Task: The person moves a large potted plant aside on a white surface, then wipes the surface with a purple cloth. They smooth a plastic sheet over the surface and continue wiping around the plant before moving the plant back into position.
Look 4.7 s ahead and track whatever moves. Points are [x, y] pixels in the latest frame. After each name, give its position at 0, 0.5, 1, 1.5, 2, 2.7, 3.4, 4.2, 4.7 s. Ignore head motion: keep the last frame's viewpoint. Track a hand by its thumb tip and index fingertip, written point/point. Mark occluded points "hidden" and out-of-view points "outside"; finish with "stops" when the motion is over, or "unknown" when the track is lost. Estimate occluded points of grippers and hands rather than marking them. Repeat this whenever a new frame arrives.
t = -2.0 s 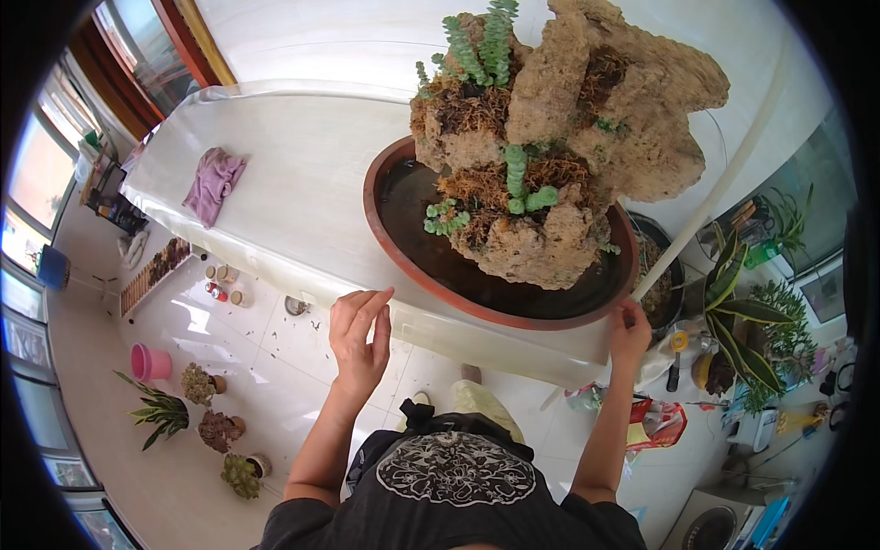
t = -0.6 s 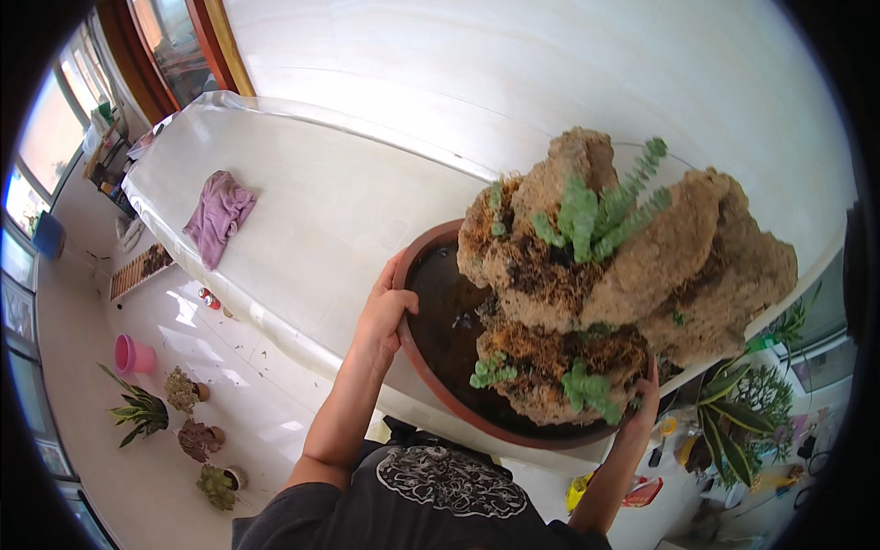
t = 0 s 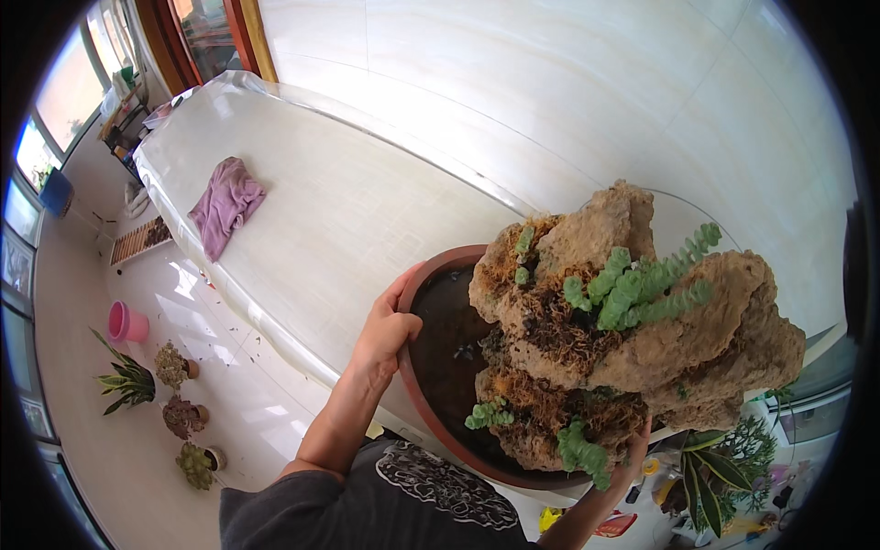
brown oval pot with rock and succulents: [571, 351] [572, 354] [574, 354] [551, 368] [572, 352] [586, 352] stops
thin wire with coiled end: [674, 197] [674, 197] [674, 197] [674, 197] [674, 197] [775, 283] [786, 204] hidden [120, 256]
left hand: [420, 327]/[431, 266] [423, 312]/[437, 254] [422, 294]/[445, 237] [411, 287]/[447, 226] [393, 252]/[406, 222] [311, 306]/[314, 271] [337, 400]/[340, 373] [246, 443]/[237, 419] [186, 491]/[161, 480]
right hand: [627, 429]/[640, 408] [617, 449]/[643, 425] [610, 468]/[640, 444] [599, 471]/[616, 456] [673, 384]/[672, 375] [651, 373]/[657, 362] [743, 328]/[742, 322] unknown

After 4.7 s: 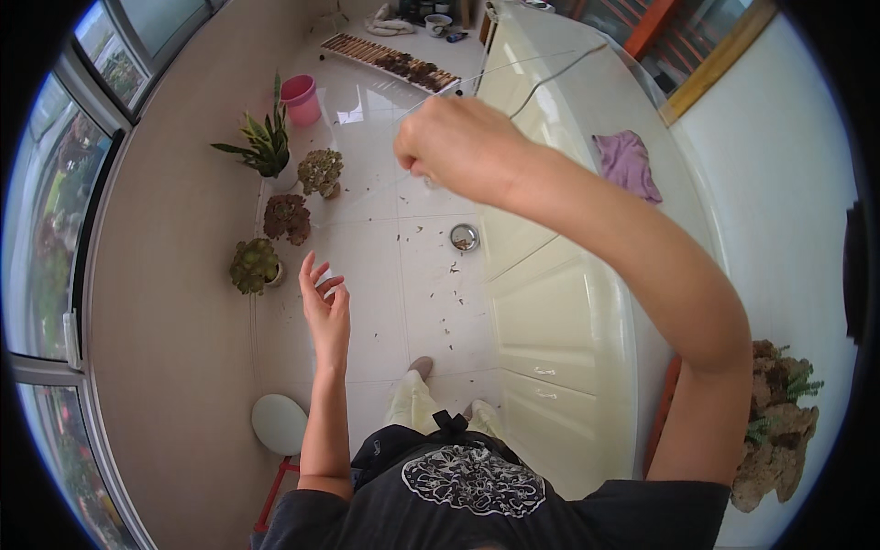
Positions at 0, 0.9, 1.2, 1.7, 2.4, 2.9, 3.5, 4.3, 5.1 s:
thin wire with coiled end: [543, 82] [405, 228] [420, 267] hidden hidden hidden hidden hidden hidden
clear plastic table sheet: [660, 186] [660, 186] [660, 186] [660, 186] [660, 186] [717, 374] [725, 396] [721, 380] [712, 389]
left hand: [342, 288]/[317, 252] [373, 283]/[370, 283] [400, 312]/[392, 292] [494, 275]/[504, 269] [597, 485]/[616, 493] [585, 504]/[608, 516] [577, 478]/[594, 494] [632, 518]/[642, 521] [645, 508]/[667, 507]
right hand: [431, 161]/[429, 161] [434, 234]/[430, 238] [464, 279]/[464, 277] [528, 304]/[524, 288] [663, 520]/[668, 516] [666, 509]/[654, 514] [693, 509]/[679, 515] [674, 511]/[663, 510] [675, 506]/[676, 506]

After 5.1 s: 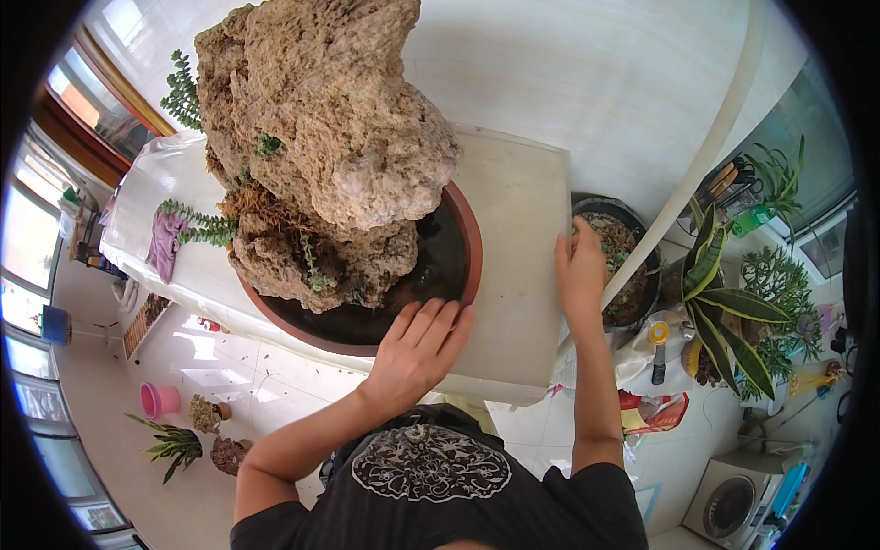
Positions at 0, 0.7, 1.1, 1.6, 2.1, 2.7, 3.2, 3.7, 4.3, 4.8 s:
left hand: [443, 348]/[468, 309] [448, 345]/[445, 326] [471, 304]/[452, 317] [468, 302]/[449, 321] [475, 290]/[453, 317] [471, 292]/[453, 325] [476, 297]/[455, 319] [474, 297]/[453, 333] [458, 308]/[449, 328] [450, 306]/[446, 331]
right hand: [563, 237]/[571, 231] [444, 309]/[458, 304] [453, 272]/[464, 279] [424, 167]/[424, 153] [490, 238]/[488, 224] [536, 265]/[541, 234] [456, 262]/[464, 225] [468, 265]/[468, 229] [466, 269]/[470, 237] [556, 248]/[574, 218]

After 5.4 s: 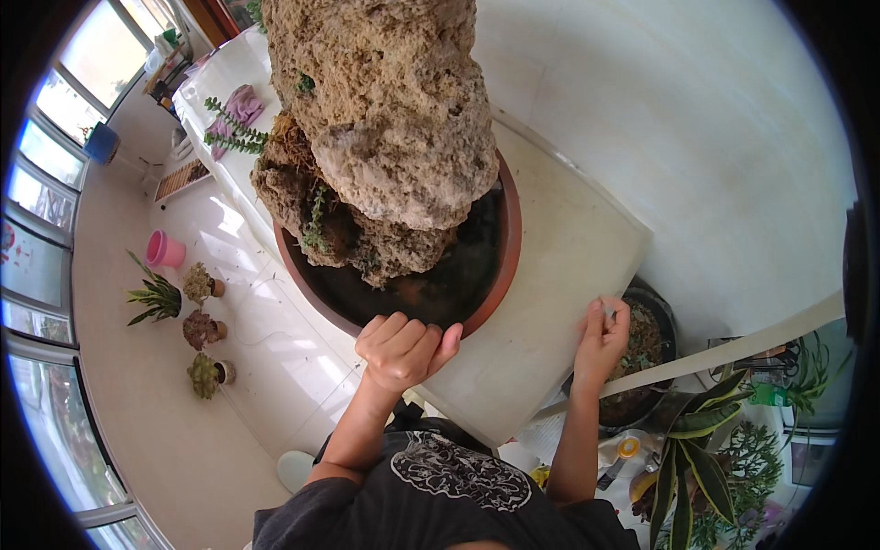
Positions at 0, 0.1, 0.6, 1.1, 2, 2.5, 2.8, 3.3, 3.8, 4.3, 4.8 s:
right hand: [597, 302]/[598, 302] [601, 297]/[600, 299] [603, 288]/[604, 286] [607, 266]/[609, 265] [608, 270]/[599, 269] [623, 233]/[628, 215] [634, 234]/[636, 211] [588, 171]/[595, 175] [527, 135]/[547, 136] [526, 117]/[547, 122] [522, 114]/[547, 121]

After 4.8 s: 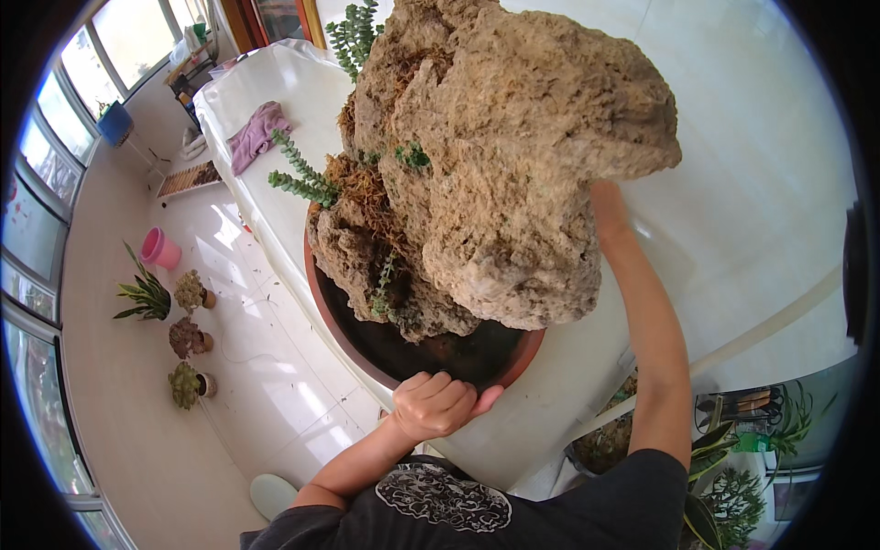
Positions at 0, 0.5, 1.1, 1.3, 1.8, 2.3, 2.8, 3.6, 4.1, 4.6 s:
brown oval pot with rock and succulents: [440, 236] [441, 233] [444, 222] [445, 221] [453, 220] [449, 212] [444, 219] stops
clear plastic table sheet: [282, 213] [281, 210] [278, 208] [280, 216] [280, 217] [289, 213] [290, 210] [308, 188] stops
left hand: [491, 383]/[460, 401] [497, 377]/[470, 395] [508, 365]/[478, 389] [513, 363]/[483, 387] [520, 363]/[493, 381] [525, 364]/[497, 375] [420, 390]/[429, 379] [276, 315]/[259, 297] [250, 299]/[235, 285] [205, 251]/[201, 242]
right hand: [552, 181]/[574, 190] [551, 169]/[572, 178] [548, 156]/[558, 159] [557, 157]/[558, 156] [555, 154]/[558, 157] [573, 163]/[574, 151] [588, 198]/[596, 177] [627, 293]/[624, 277] [603, 382]/[611, 358] [295, 339]/[276, 321]

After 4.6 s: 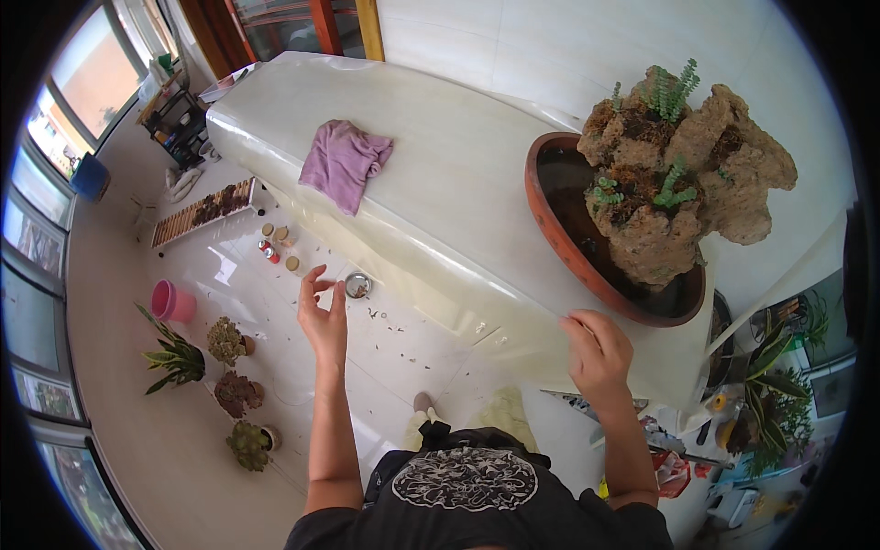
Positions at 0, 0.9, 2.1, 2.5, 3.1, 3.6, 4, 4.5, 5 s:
clear plastic table sheet: [461, 192] [461, 192] [462, 166] [463, 167] [465, 165] [468, 165] stops
left hand: [340, 281]/[329, 272] [463, 105]/[471, 99] [517, 99]/[494, 98] [520, 96]/[495, 93] [526, 99]/[499, 91] [528, 99]/[503, 93] [530, 96]/[505, 87] [533, 94]/[512, 86] [550, 105]/[533, 97]
right hand: [580, 331]/[571, 320] [517, 220]/[516, 201] [521, 173]/[527, 154] [541, 191]/[539, 185] [541, 209]/[542, 210] [537, 207]/[539, 210] stops

